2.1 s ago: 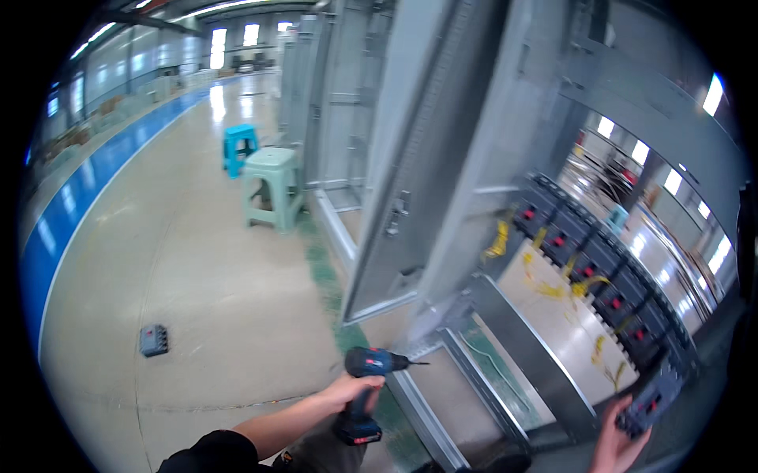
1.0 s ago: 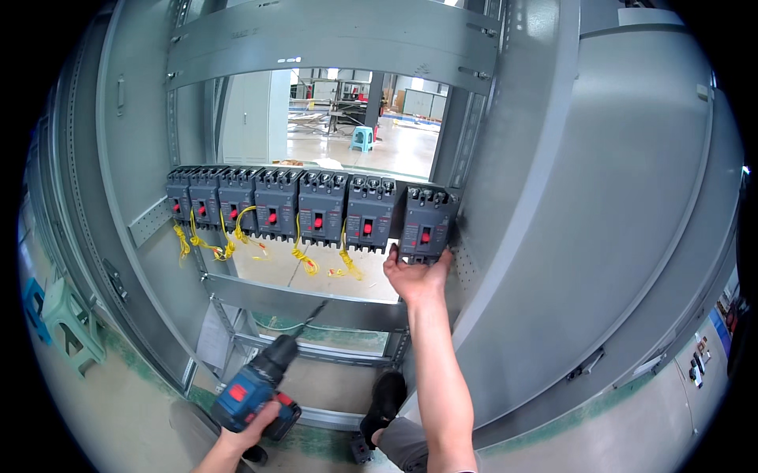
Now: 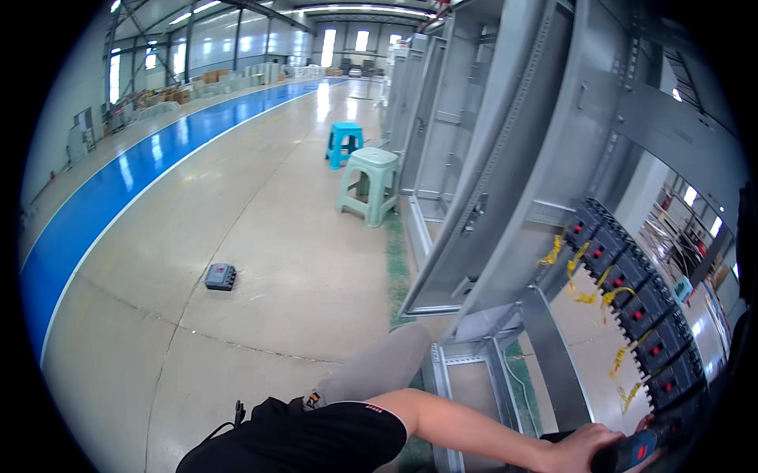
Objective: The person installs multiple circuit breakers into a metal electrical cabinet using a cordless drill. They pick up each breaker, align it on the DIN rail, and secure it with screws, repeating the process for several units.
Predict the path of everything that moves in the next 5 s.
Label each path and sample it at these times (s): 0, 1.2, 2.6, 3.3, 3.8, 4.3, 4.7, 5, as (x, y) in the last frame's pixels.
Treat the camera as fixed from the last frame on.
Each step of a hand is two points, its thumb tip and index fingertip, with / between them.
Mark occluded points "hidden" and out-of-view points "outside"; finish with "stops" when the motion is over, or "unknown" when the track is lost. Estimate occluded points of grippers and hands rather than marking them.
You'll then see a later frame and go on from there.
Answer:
blue cordless drill: (628, 453) hidden (625, 447) (637, 456) (645, 456) (647, 456) (638, 460) outside
dark gray circuit breaker: (678, 423) hidden (674, 394) stops
left hand: (605, 469)/(611, 450) (582, 463)/(571, 450) (611, 455)/(636, 430) (620, 472)/(637, 440) (622, 470)/(643, 440) (626, 471)/(646, 439) outside/(643, 442) outside
right hand: (655, 450)/(654, 423) (661, 420)/(657, 393) (666, 425)/(663, 405) (649, 416)/(646, 415) (650, 422)/(647, 414) (655, 429)/(652, 417) (664, 429)/(662, 411) (663, 428)/(665, 404)

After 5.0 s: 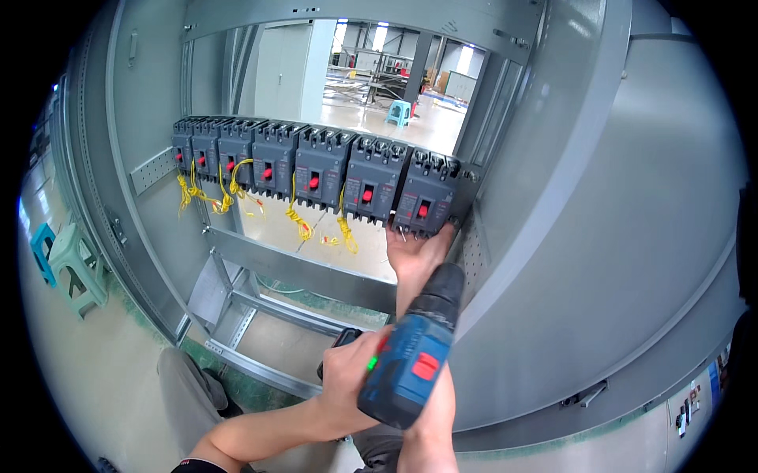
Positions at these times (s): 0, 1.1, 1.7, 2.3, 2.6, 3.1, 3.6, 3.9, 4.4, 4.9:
blue cordless drill: (409, 357) (376, 333) (379, 335) (382, 332) (384, 331) (393, 324) (410, 314) (417, 286) (444, 276) (385, 395)
left hand: (405, 371)/(400, 338) (377, 349)/(367, 326) (375, 350)/(366, 321) (385, 354)/(365, 316) (389, 354)/(368, 320) (397, 350)/(376, 316) (404, 337)/(393, 292) (408, 312)/(397, 271) (441, 310)/(405, 283) (377, 421)/(366, 366)
right hand: (447, 222)/(422, 204) (457, 219)/(426, 203) (453, 217)/(426, 201) (454, 215)/(427, 202) (453, 217)/(427, 205) (452, 219)/(426, 207) (429, 222)/(429, 214) (419, 222)/(423, 213) (445, 228)/(433, 215) (450, 220)/(428, 202)

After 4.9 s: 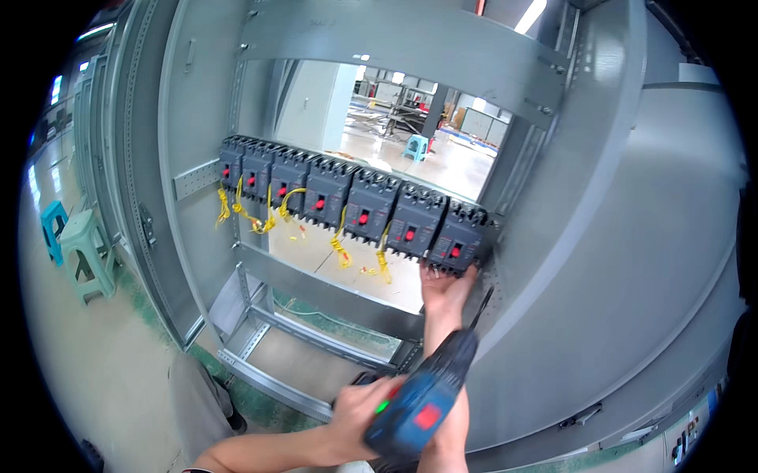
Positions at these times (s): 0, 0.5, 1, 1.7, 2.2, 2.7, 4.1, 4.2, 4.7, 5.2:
blue cordless drill: (420, 404) (161, 374) (149, 376) (149, 379) (150, 377) (154, 370) (218, 320) stops
small gray circuit breaker: (341, 447) (341, 447) (341, 447) (324, 453) (310, 459) (267, 411) (268, 281) stops
left hand: (410, 427)/(407, 379) (161, 364)/(172, 374) (140, 369)/(157, 378) (138, 375)/(157, 385) (138, 376)/(158, 386) (145, 372)/(166, 376) (221, 326)/(218, 319) stops
right hand: (474, 262)/(456, 245) (454, 284)/(439, 272) (322, 445)/(320, 445) (314, 464)/(339, 455) (327, 461)/(310, 463) (279, 416)/(263, 415) (272, 289)/(259, 283) stops

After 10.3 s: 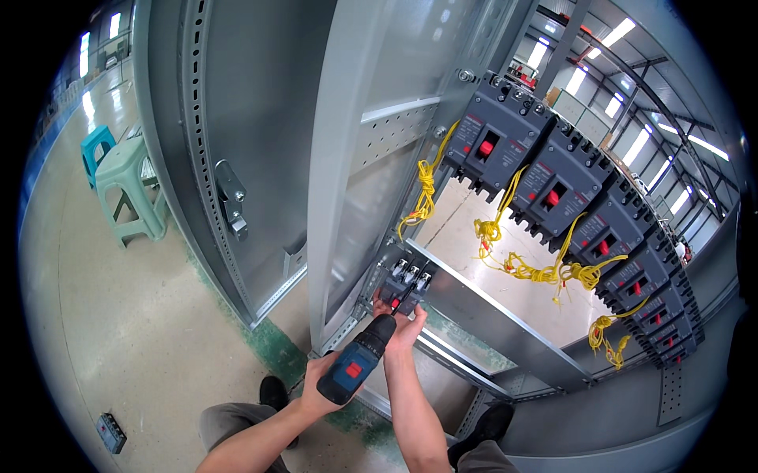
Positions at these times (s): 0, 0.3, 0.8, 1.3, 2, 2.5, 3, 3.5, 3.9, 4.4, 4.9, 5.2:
blue cordless drill: (355, 363) (355, 363) (358, 364) (358, 359) (373, 341) (354, 362) (331, 370) (334, 369) (335, 367) (336, 366) (346, 350) (343, 343)
small gray circuit breaker: (405, 286) (405, 285) (406, 285) (398, 279) (412, 275) (428, 274) (414, 281) (415, 280) (415, 280) (415, 279) (426, 273) (425, 270)
left hand: (361, 375)/(355, 365) (361, 376)/(356, 365) (364, 376)/(357, 366) (373, 380)/(360, 358) (392, 360)/(377, 338) (364, 371)/(360, 369) (342, 364)/(353, 370) (344, 362)/(354, 367) (346, 360)/(355, 366) (346, 360)/(355, 365) (364, 353)/(370, 361) (364, 350)/(370, 361)
right hand: (417, 302)/(394, 287) (417, 302)/(394, 285) (419, 302)/(391, 286) (413, 300)/(394, 289) (416, 292)/(409, 279) (431, 283)/(413, 277) (428, 287)/(409, 275) (427, 286)/(407, 274) (426, 288)/(406, 276) (429, 288)/(408, 275) (437, 282)/(419, 272) (437, 284)/(419, 277)

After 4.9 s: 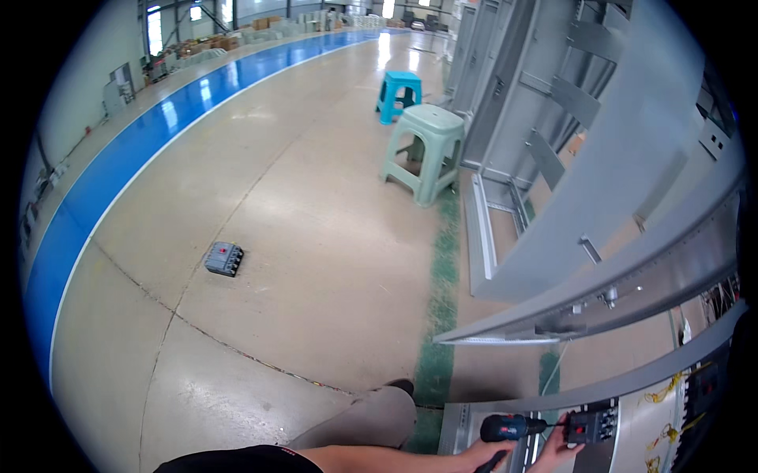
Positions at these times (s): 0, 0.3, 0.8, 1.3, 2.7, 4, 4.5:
blue cordless drill: (506, 430) (507, 423) (506, 425) (506, 433) (496, 440) (494, 445) (483, 444)
left hand: (515, 443)/(509, 451) (512, 440)/(506, 450) (513, 441)/(506, 447) (513, 446)/(507, 452) (507, 445)/(504, 450) (508, 446)/(504, 454) (498, 449)/(496, 455)
right hand: (586, 437)/(583, 420) (582, 438)/(576, 423) (583, 441)/(578, 429) (583, 442)/(579, 426) (573, 438)/(568, 423) (545, 426)/(550, 421) (537, 425)/(539, 421)

